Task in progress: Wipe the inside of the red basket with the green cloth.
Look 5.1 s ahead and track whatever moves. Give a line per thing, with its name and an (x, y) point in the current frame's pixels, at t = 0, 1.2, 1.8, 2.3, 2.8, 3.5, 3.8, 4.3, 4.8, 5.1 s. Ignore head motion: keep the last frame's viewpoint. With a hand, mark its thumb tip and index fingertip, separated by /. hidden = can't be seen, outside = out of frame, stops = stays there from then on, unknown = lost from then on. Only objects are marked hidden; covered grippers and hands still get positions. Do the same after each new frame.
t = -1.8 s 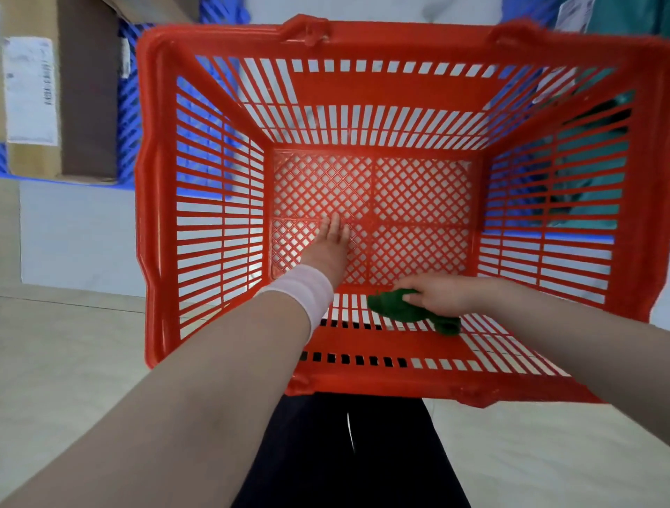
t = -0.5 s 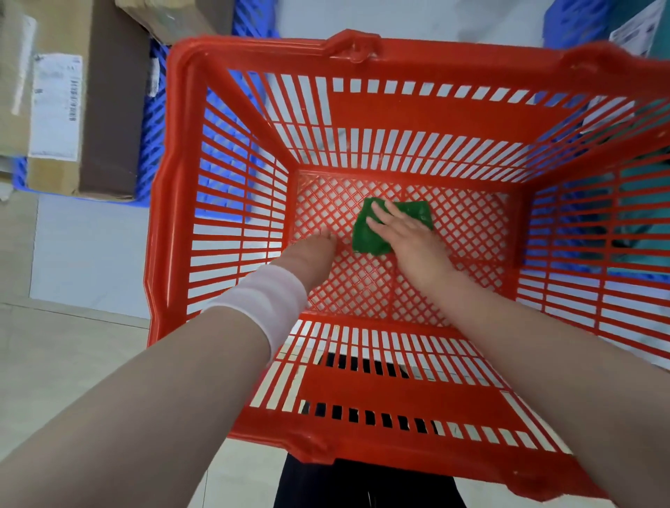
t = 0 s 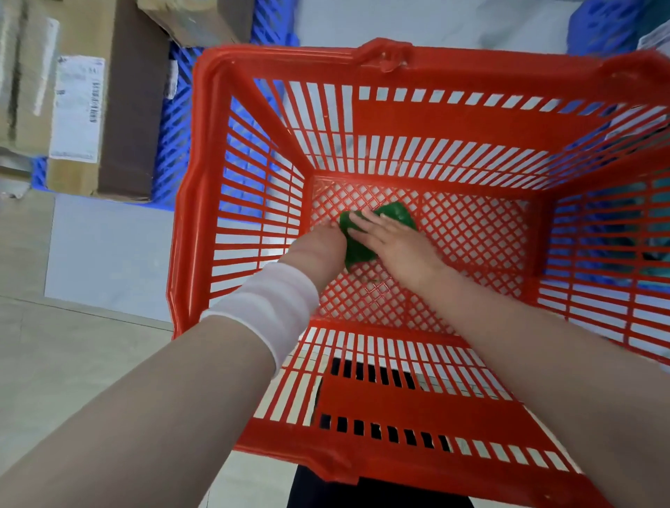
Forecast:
green cloth: (374, 231) (375, 299) (344, 310) (415, 339) (518, 224) (486, 310) (457, 320) (422, 341) (446, 396) (436, 383)
left hand: (328, 248)/(334, 214) (317, 280)/(324, 265) (319, 285)/(327, 263) (326, 282)/(333, 251) (404, 284)/(421, 225) (404, 288)/(424, 222) (403, 288)/(426, 223) (399, 284)/(425, 223) (399, 288)/(424, 223) (420, 287)/(430, 223)
right hand: (385, 250)/(345, 223) (403, 324)/(363, 325) (346, 324)/(305, 311) (428, 342)/(411, 329) (542, 226)/(545, 195) (468, 334)/(479, 327) (462, 339)/(455, 347) (438, 340)/(427, 347) (443, 394)/(440, 394) (433, 370)/(439, 388)

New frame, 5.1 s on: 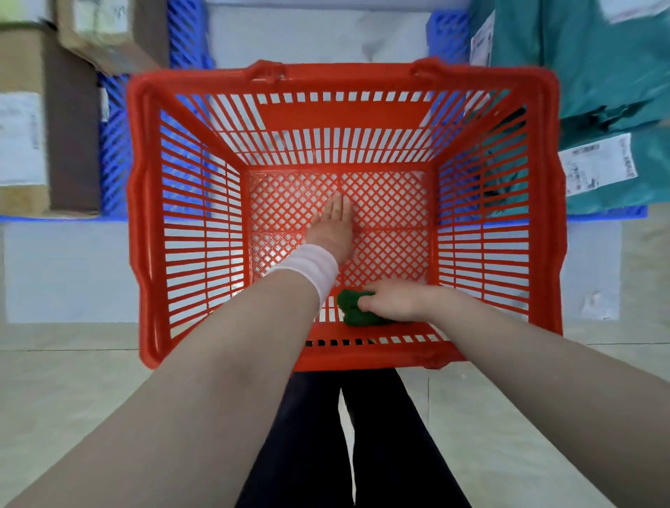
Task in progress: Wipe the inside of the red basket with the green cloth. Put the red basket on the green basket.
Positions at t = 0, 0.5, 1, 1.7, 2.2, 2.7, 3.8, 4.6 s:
red plastic basket: (341, 224) (341, 224) (341, 224) (341, 224) (341, 224) (341, 224) (343, 229) (303, 243)
green cloth: (358, 308) (337, 348) (329, 339) (352, 331) (360, 318) (497, 276) (569, 235) (594, 266)
left hand: (346, 247)/(344, 195) (297, 289)/(281, 259) (246, 321)/(246, 297) (242, 315)/(245, 296) (242, 314)/(242, 298) (217, 272)/(213, 247) (146, 213)/(157, 234) outside/(21, 328)
right hand: (353, 298)/(362, 312) (326, 385)/(328, 312) (332, 392)/(344, 327) (350, 368)/(364, 319) (355, 349)/(374, 301) (484, 255)/(495, 235) (540, 211)/(557, 210) (569, 238)/(580, 226)

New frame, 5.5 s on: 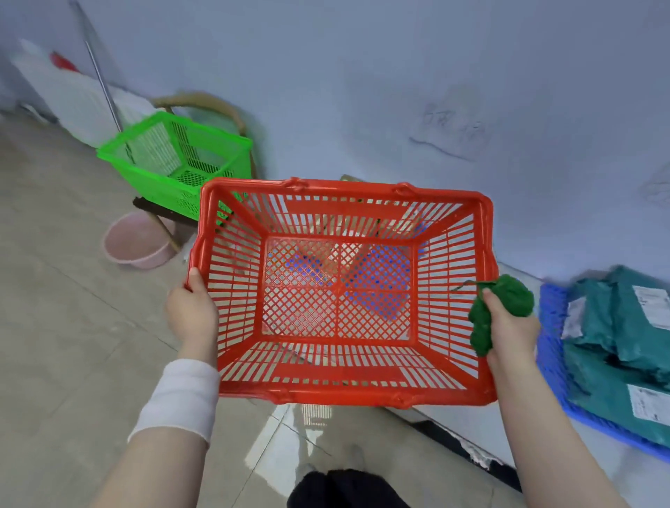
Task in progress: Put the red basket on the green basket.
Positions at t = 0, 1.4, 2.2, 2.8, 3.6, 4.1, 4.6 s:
red plastic basket: (339, 290) (75, 125) (75, 68) (116, 84) (159, 115) (161, 123) (175, 150)
green cloth: (499, 306) (214, 125) (161, 82) (171, 91) (199, 109) (208, 113) (217, 140)
left hand: (189, 265)/(200, 280) outside outside (4, 21)/(21, 42) (91, 63)/(98, 80) (94, 69)/(100, 86) (120, 101)/(122, 115)
right hand: (485, 288)/(497, 287) (193, 99)/(222, 108) (145, 61)/(173, 74) (156, 69)/(185, 91) (191, 93)/(214, 113) (205, 101)/(220, 113) (213, 130)/(226, 143)

